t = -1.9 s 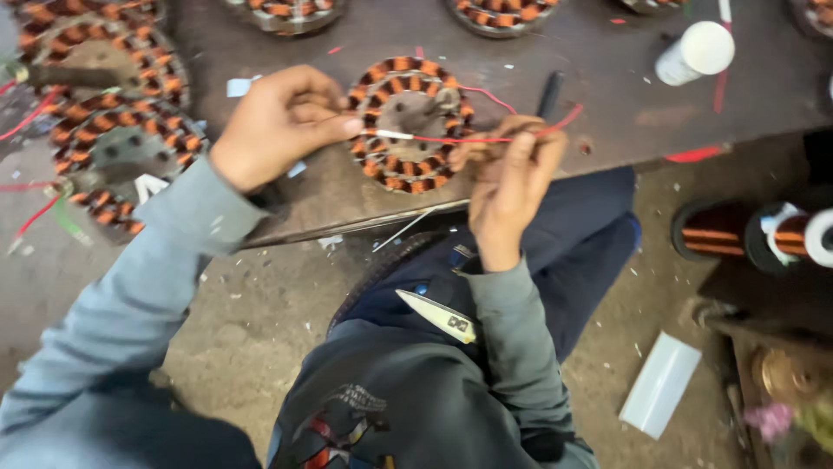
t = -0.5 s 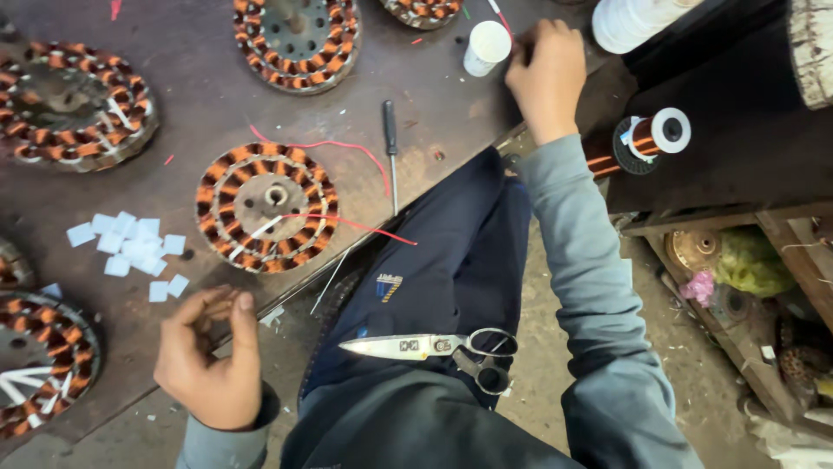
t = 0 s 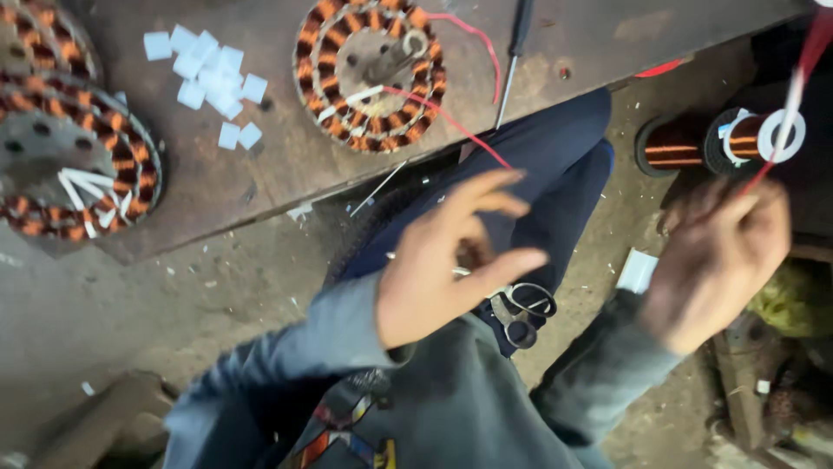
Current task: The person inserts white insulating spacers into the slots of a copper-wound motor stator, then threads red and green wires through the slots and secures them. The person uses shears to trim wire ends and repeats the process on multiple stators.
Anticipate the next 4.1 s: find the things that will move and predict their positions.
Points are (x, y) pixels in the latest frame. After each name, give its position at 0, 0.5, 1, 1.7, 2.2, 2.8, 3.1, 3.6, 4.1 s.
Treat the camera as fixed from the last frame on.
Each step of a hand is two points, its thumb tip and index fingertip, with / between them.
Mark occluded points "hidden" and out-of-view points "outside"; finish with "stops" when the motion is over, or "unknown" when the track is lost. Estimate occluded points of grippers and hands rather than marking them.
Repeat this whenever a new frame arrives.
red wire with white sleeve: (786, 124) (626, 396) (602, 421) (595, 373) (595, 364) (511, 251) (518, 259) (527, 270) hidden
left hand: (530, 266)/(508, 171) (582, 437)/(627, 344) outside outside outside (575, 301)/(628, 285) (530, 237)/(543, 223) (503, 283)/(513, 251) (482, 274)/(488, 258)
right hand: (728, 196)/(717, 212) (616, 339)/(614, 327) (591, 330)/(596, 316) (577, 275)/(600, 246) (559, 287)/(570, 260) (521, 228)/(526, 234) (553, 257)/(533, 215) (540, 253)/(527, 240) (531, 221)/(522, 205)

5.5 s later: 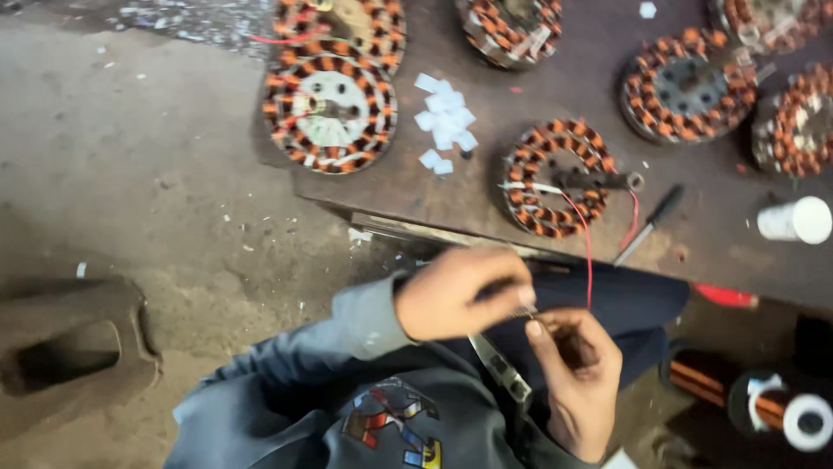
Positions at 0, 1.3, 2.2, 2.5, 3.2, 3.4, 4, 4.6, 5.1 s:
red wire with white sleeve: (534, 314) (538, 235) (551, 241) (552, 236) (555, 229) (552, 230) (552, 226) (551, 230) (544, 212)
left hand: (528, 298)/(522, 283) (493, 208)/(495, 193) (504, 202)/(500, 188) (506, 193)/(504, 188) (516, 196)/(518, 180) (509, 208)/(512, 191) (519, 223)/(520, 206) (515, 190)/(521, 173) (512, 223)/(516, 208)
right hand: (534, 330)/(541, 325) (520, 213)/(529, 208) (522, 204)/(527, 189) (521, 202)/(530, 194) (516, 206)/(527, 200) (516, 204)/(526, 200) (519, 204)/(526, 199) (514, 207)/(524, 201) (523, 204)/(531, 199)

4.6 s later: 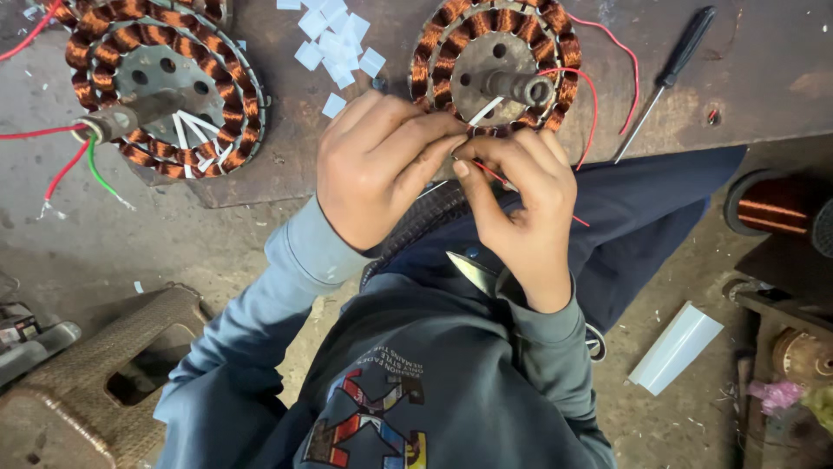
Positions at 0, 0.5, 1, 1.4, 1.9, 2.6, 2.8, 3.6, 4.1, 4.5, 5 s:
red wire with white sleeve: (509, 185) (496, 163) (495, 160) (494, 162) (491, 156) (493, 155) (495, 156) (497, 163) (491, 161) (495, 189) (501, 222)
left hand: (448, 145)/(447, 123) (458, 188)/(453, 170) (458, 188)/(451, 168) (456, 183)/(453, 163) (455, 186)/(452, 165) (452, 172)/(448, 156) (452, 166)/(446, 153) (454, 184)/(452, 168) (447, 174)/(447, 152) (453, 181)/(448, 157) (447, 181)/(442, 165)
right hand: (459, 163)/(467, 154) (469, 156)/(475, 149) (469, 155)/(476, 148) (468, 157)/(476, 148) (471, 158)/(479, 145) (471, 155)/(479, 150) (471, 160)/(480, 151) (476, 161)/(482, 150) (470, 160)/(478, 151) (463, 169)/(470, 160) (534, 304)/(549, 294)

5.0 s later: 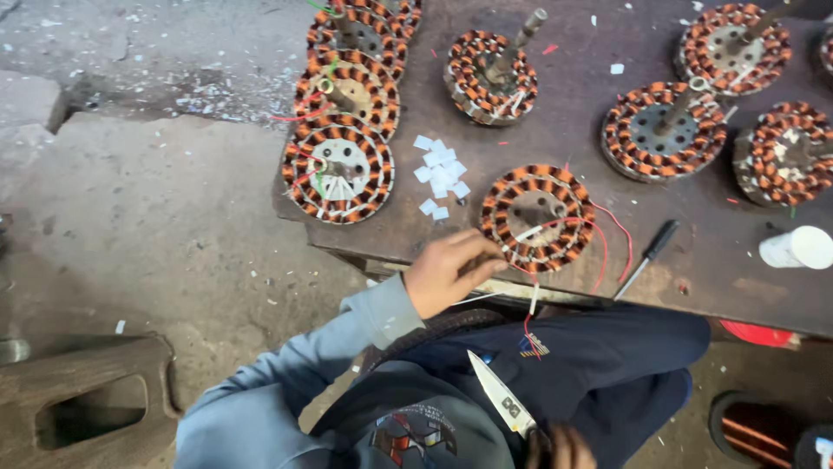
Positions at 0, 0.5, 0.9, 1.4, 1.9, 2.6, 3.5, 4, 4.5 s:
red wire with white sleeve: (534, 304) (535, 276) (540, 269) (537, 268) (535, 269) (539, 273) (510, 299) (528, 303) (541, 308)
large metal shears: (513, 409) (536, 441) (550, 450) (535, 407) (533, 369) (539, 357) (697, 463) stops
left hand: (500, 267)/(498, 257) (498, 266)/(493, 254) (496, 262)/(493, 249) (497, 260)/(496, 247) (494, 262)/(494, 250) (496, 263)/(492, 250) (471, 264)/(464, 255) (462, 274)/(464, 255) (471, 266)/(485, 255)
right hand: (542, 408)/(557, 400) outside/(574, 455) outside outside/(544, 462) (517, 434)/(540, 422) (505, 410)/(554, 417) (548, 346)/(586, 328) (535, 305)/(549, 305) (552, 316)/(567, 310)

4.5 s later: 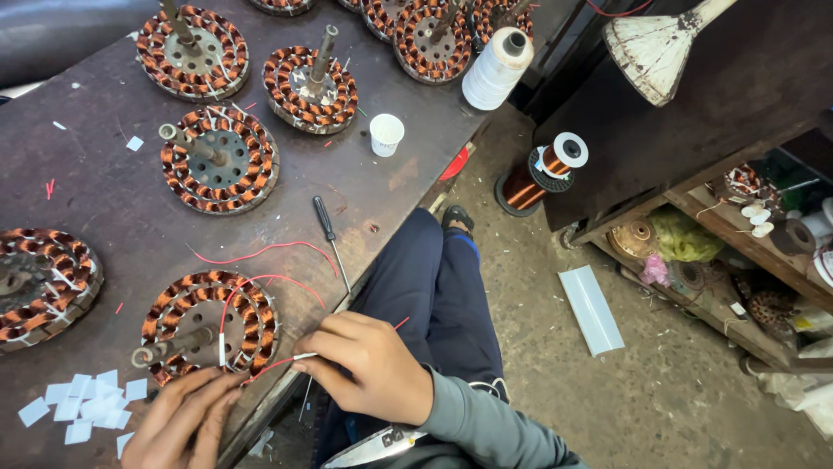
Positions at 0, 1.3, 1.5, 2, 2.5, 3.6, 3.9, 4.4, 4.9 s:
red wire with white sleeve: (305, 356) (310, 366) (286, 377) (283, 377) (289, 358) (285, 351) (271, 351) (258, 360) (265, 360)
left hand: (232, 397)/(229, 376) (240, 396)/(232, 375) (243, 396)/(233, 377) (240, 397)/(230, 377) (236, 388)/(223, 375) (241, 381)/(220, 372) (231, 381)/(216, 367) (219, 384)/(206, 361) (220, 385)/(201, 359)
right hand: (300, 370)/(301, 353) (270, 396)/(260, 384) (275, 392)/(262, 378) (266, 395)/(262, 373) (266, 375)/(260, 361) (252, 360)/(261, 351) (264, 367)/(265, 344) (259, 355)/(268, 351) (264, 379)/(268, 355)

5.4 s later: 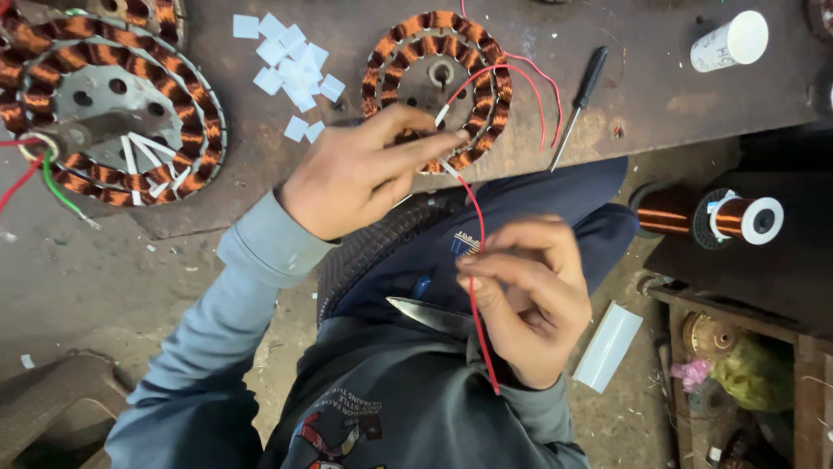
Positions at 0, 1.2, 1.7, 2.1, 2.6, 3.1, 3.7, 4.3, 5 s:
red wire with white sleeve: (480, 248) (428, 234) (463, 225) (457, 221) (435, 232) (421, 234) (430, 230) (438, 226) (448, 226)
left hand: (409, 167)/(455, 133) (418, 170)/(451, 119) (419, 170)/(453, 118) (424, 169)/(452, 117) (421, 176)/(456, 117) (425, 181)/(457, 117) (422, 178)/(464, 119) stops
right hand: (465, 275)/(474, 261) (450, 223)/(436, 247) (462, 214)/(448, 243) (450, 203)/(438, 226) (463, 209)/(464, 242) (440, 215)/(447, 250) (450, 209)/(455, 245) (456, 200)/(460, 233) (457, 183)/(462, 202)

